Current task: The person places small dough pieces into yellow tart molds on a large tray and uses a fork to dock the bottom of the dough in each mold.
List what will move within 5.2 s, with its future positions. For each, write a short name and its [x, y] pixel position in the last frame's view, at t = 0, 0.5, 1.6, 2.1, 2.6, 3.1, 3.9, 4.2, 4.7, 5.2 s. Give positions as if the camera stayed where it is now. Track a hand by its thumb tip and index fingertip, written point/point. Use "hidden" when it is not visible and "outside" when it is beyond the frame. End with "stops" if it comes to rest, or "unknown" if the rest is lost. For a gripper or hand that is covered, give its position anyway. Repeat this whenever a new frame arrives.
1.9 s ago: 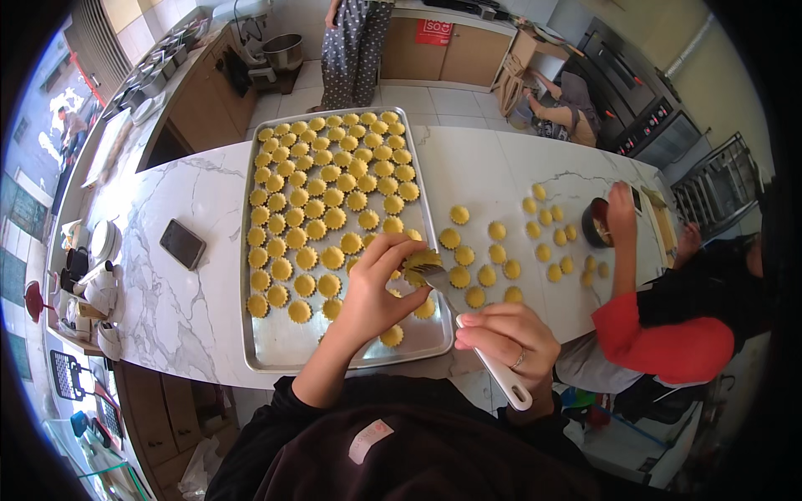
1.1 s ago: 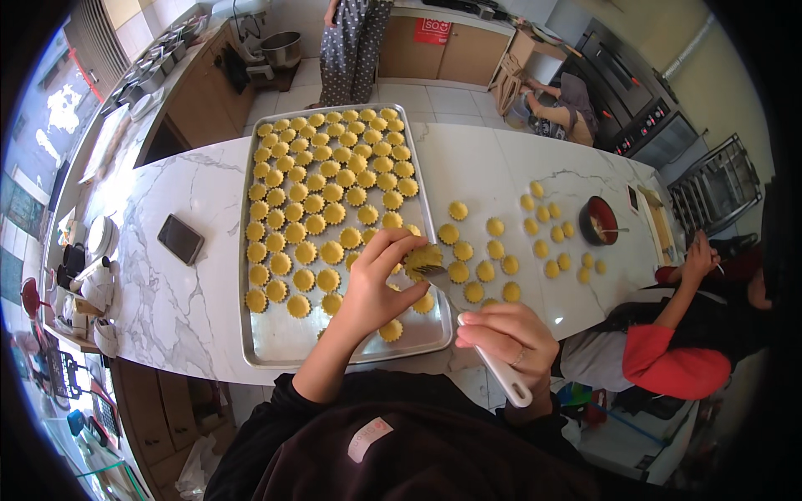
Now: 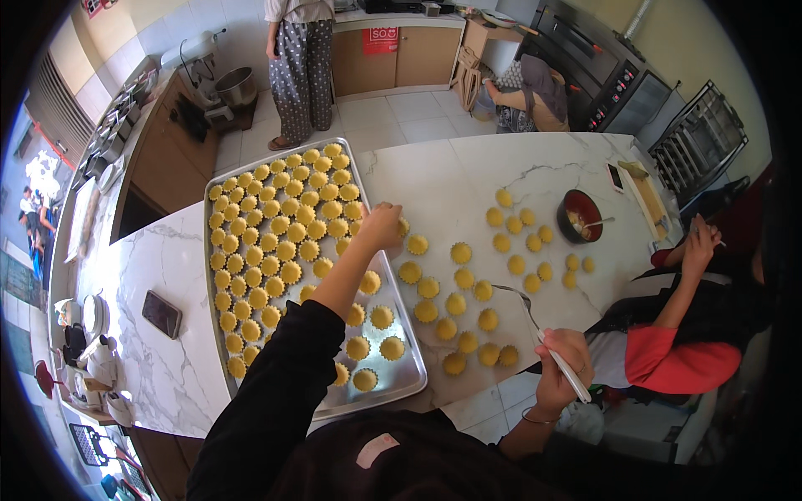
white-handled metal fork: [545, 338] [551, 339] [545, 347] [461, 408] [444, 419] [449, 427] [440, 435] [432, 430] [535, 409] [585, 366]
yellow dough-lined tart mold: [461, 253] [463, 253] [442, 270] [376, 358] [374, 370] [374, 369] [374, 365] [374, 365] [411, 318] [458, 253]
left hand: [396, 236]/[401, 212] [449, 264]/[464, 238] [444, 290]/[442, 253] [403, 352]/[388, 311] [399, 360]/[386, 317] [395, 363]/[382, 318] [386, 365]/[379, 324] [385, 366]/[378, 326] [421, 325]/[404, 291] [460, 263]/[455, 238]
right hand: [530, 346]/[546, 340] [537, 346]/[553, 340] [532, 351]/[550, 346] [446, 413]/[452, 412] [431, 423]/[432, 423] [436, 430]/[437, 434] [429, 438]/[430, 441] [424, 436]/[423, 437] [518, 409]/[538, 414] [572, 368]/[589, 366]

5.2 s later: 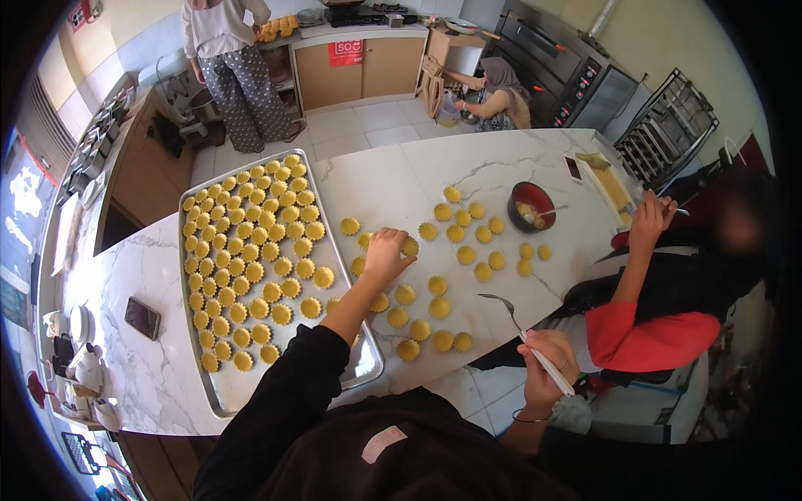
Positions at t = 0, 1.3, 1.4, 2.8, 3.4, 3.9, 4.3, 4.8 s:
white-handled metal fork: [528, 342] [504, 317] [494, 320] [466, 356] [485, 361] [562, 357] [540, 326] [463, 340]
yellow dough-lined tart mold: [437, 286] [427, 288] [426, 292] [406, 305] [417, 309] [438, 267] [445, 269] [445, 269]
left hand: [413, 258]/[406, 235] [426, 303]/[424, 280] [427, 308]/[424, 283] [412, 325]/[402, 291] [419, 327]/[413, 295] [439, 281]/[434, 258] [417, 341]/[411, 321] [339, 374]/[313, 368]
right hand: [515, 345]/[531, 341] [494, 322]/[505, 309] [485, 324]/[495, 310] [459, 366]/[458, 356] [473, 370]/[485, 360] [549, 362]/[563, 356] [535, 330]/[546, 322] [459, 347]/[465, 336]

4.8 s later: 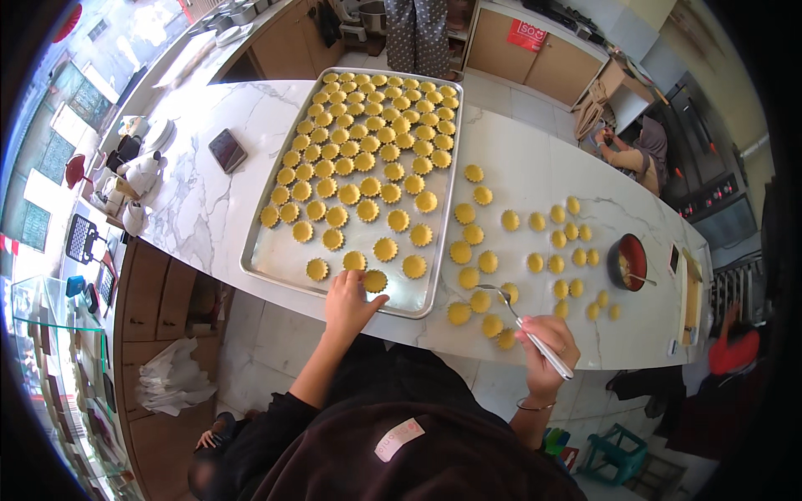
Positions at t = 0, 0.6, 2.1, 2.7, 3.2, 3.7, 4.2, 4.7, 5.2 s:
white-handled metal fork: [524, 328] [432, 321] [389, 319] [388, 319] [465, 325] [465, 317] [433, 312] [432, 321] [435, 324]
yellow dough-lined tart mold: [375, 281] [376, 275] [371, 258] [371, 258] [390, 285] stops
left hand: [381, 298]/[362, 277] [385, 290]/[378, 259] [378, 280]/[378, 244] [378, 282]/[379, 243] [394, 301]/[398, 269] [417, 285]/[428, 257] [417, 290]/[421, 261] [418, 288]/[423, 259] [412, 286]/[419, 256]
right hand: [514, 334]/[530, 325] [421, 327]/[430, 317] [385, 331]/[380, 317] [384, 336]/[380, 319] [450, 326]/[462, 317] [451, 321]/[464, 311] [427, 319]/[427, 304] [425, 328]/[426, 314] [427, 332]/[427, 317]

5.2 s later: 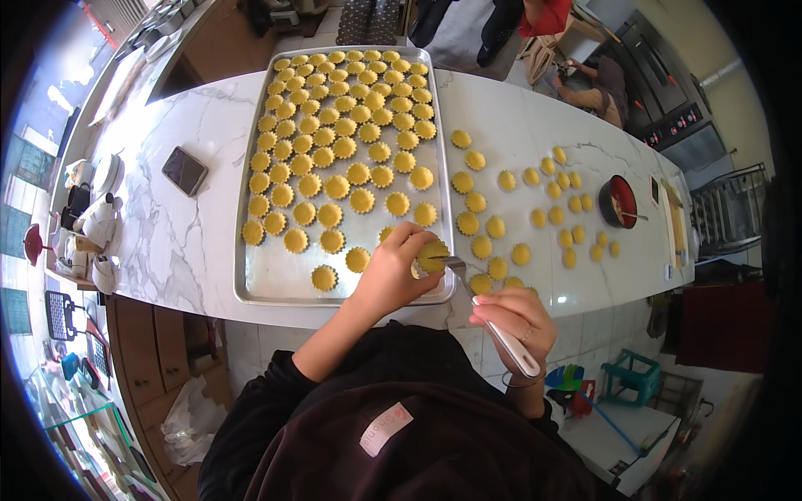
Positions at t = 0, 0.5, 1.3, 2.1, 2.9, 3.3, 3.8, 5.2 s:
white-handled metal fork: [482, 311] [485, 309] [535, 279] [349, 306] [320, 305] [318, 310] [322, 317] [332, 290]
yellow dough-lined tart mold: [325, 277] [325, 277] [326, 277] [313, 276] [305, 276] [303, 275] stops
left hand: [432, 271]/[434, 240] [436, 269]/[435, 235] [360, 270]/[338, 244] [324, 287]/[317, 262] [327, 292]/[321, 265] [326, 294]/[321, 266] [326, 293]/[320, 266] [319, 261]/[301, 223]
right hand: [473, 320]/[476, 307] [476, 317]/[481, 304] [522, 286]/[535, 273] [347, 309]/[344, 298] [319, 317]/[312, 303] [321, 321]/[309, 307] [322, 324]/[312, 309] [327, 296]/[325, 283]

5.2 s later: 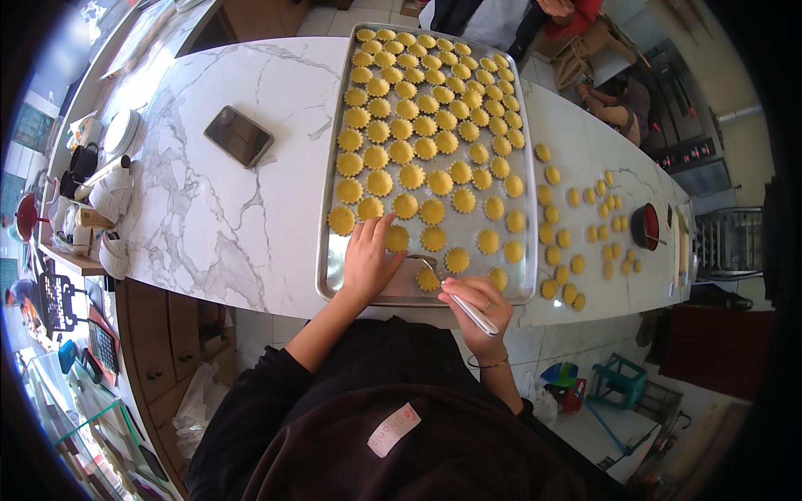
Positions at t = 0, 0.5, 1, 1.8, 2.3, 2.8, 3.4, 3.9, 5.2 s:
white-handled metal fork: [451, 293] [418, 294] [418, 297] [416, 303] [468, 290] [504, 285] [462, 282] [447, 280] [479, 286]
yellow dough-lined tart mold: [396, 238] [394, 261] [395, 262] [395, 262] [398, 260] [416, 264] hidden hidden hidden
left hand: [401, 254]/[391, 214] [395, 272]/[390, 230] [398, 274]/[390, 229] [393, 274]/[391, 229] [404, 273]/[394, 227] [427, 267]/[421, 215] [432, 258]/[436, 210] stops
right hand: [440, 297]/[448, 286] [414, 301]/[412, 289] [413, 307]/[408, 292] [411, 311]/[409, 296] [451, 296]/[459, 286] [493, 288]/[502, 279] [456, 284]/[460, 274] [441, 285]/[442, 271] [467, 285]/[473, 275]

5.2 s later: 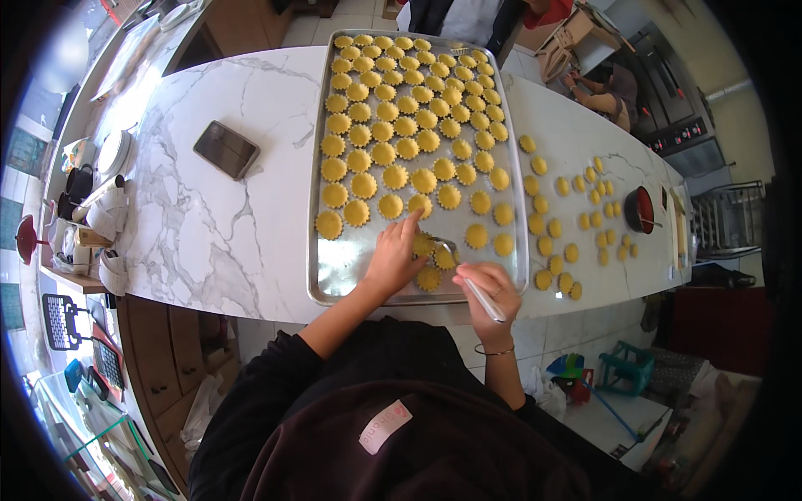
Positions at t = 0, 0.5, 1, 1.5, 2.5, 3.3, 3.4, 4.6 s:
white-handled metal fork: [467, 281] [516, 273] [467, 286] [459, 289] [460, 294] [501, 274] [494, 272] [492, 269]
left hand: [421, 259]/[420, 210] [425, 259]/[437, 214] [436, 271]/[452, 227] [440, 274]/[455, 228] [441, 273]/[454, 227] [467, 254]/[479, 209] stops
right hand: [455, 281]/[460, 270] [506, 275]/[517, 266] [462, 292]/[464, 280] [455, 295]/[456, 284] [455, 301]/[457, 289] [495, 279]/[500, 268] [489, 278]/[493, 266] [485, 273]/[489, 263]

